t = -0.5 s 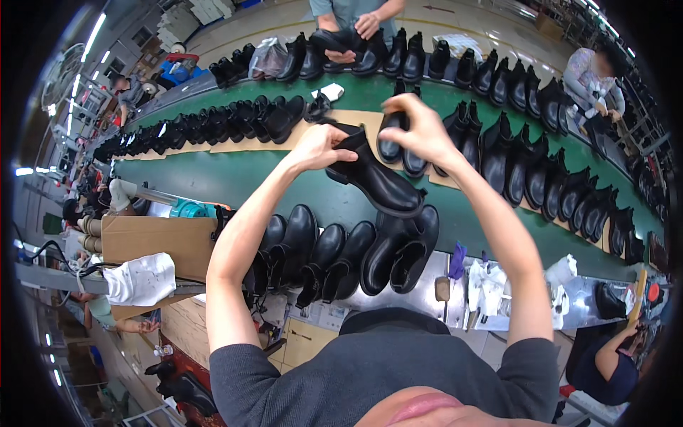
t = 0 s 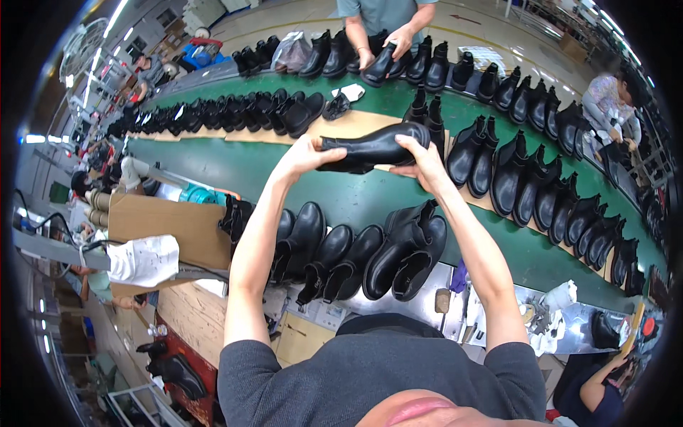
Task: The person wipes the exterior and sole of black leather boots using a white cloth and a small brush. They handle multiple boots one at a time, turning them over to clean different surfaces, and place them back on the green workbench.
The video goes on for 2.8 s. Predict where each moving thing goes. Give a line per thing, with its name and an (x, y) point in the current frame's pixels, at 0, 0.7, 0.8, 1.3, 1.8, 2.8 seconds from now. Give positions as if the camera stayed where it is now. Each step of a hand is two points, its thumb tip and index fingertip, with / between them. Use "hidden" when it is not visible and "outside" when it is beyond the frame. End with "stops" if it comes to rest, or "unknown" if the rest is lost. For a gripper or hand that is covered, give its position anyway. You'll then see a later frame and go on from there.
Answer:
black leather ankle boot: (374, 148) (345, 146) (339, 149) (291, 158) (260, 184) (231, 237)
black leather ankle boot with white stuffing: (380, 65) (380, 65) (380, 65) (380, 65) (338, 132) (325, 229)
left hand: (346, 155)/(341, 155) (306, 159)/(322, 159) (303, 163)/(319, 163) (273, 174)/(267, 172) (242, 203)/(238, 200) (222, 263)/(219, 257)
right hand: (400, 138)/(398, 135) (337, 191)/(324, 177) (342, 187)/(331, 176) (364, 128)/(375, 108) (363, 106)/(353, 101) (425, 198)/(424, 165)

